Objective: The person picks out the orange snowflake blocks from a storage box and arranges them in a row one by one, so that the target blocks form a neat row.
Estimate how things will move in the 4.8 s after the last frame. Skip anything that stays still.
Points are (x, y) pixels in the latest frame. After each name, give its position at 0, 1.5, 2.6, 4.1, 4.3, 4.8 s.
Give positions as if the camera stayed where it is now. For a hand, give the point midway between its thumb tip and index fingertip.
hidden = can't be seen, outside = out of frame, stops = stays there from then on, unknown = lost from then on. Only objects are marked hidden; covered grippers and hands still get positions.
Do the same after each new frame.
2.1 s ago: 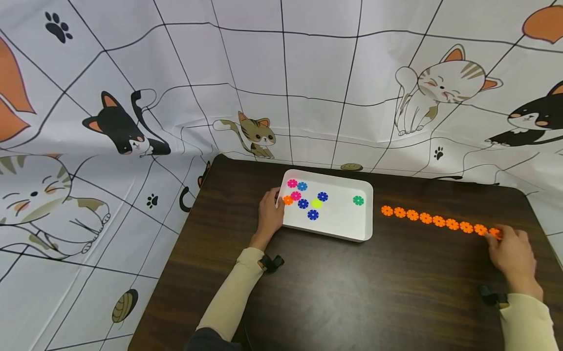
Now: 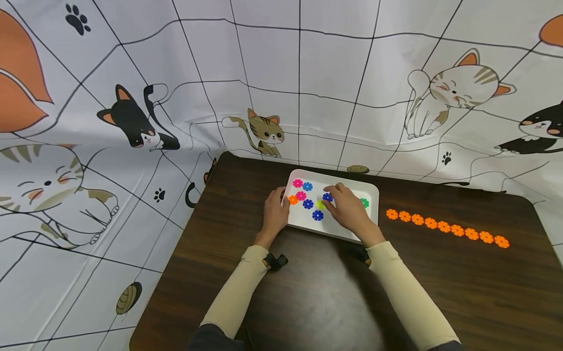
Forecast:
orange snowflake block: (293, 200) (293, 200) (298, 200) (297, 195) (300, 195) (313, 199)
right hand: (320, 198) (293, 200) (298, 199) (297, 195) (298, 194) (308, 200)

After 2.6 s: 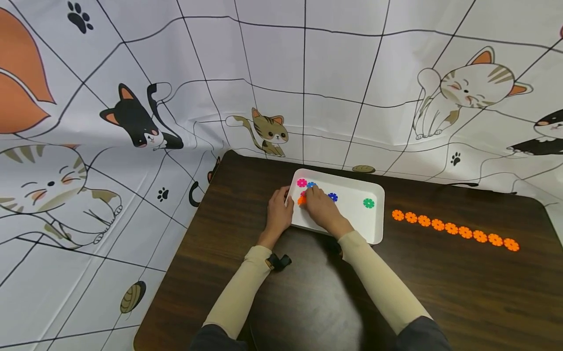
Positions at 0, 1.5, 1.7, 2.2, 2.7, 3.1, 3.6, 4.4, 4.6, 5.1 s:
orange snowflake block: (302, 200) (301, 195) (304, 195) (318, 199) (337, 202) (359, 204) (397, 210) (465, 223) (483, 227) (523, 240)
right hand: (302, 199) (301, 195) (303, 194) (313, 200) (332, 203) (353, 205) (393, 209) (461, 222) (480, 226) (520, 237)

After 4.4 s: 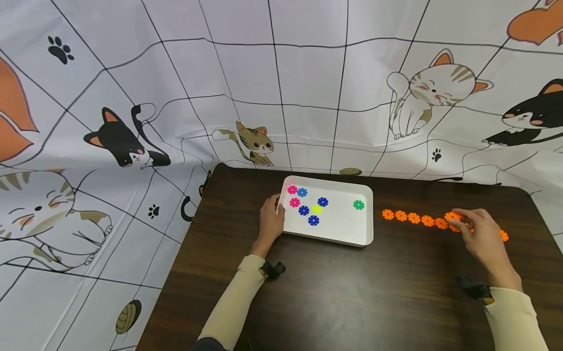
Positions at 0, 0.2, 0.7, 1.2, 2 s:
orange snowflake block: (452, 216) (470, 220) (510, 229) (519, 236) hidden
right hand: (448, 216) (467, 219) (508, 227) (518, 231) unknown

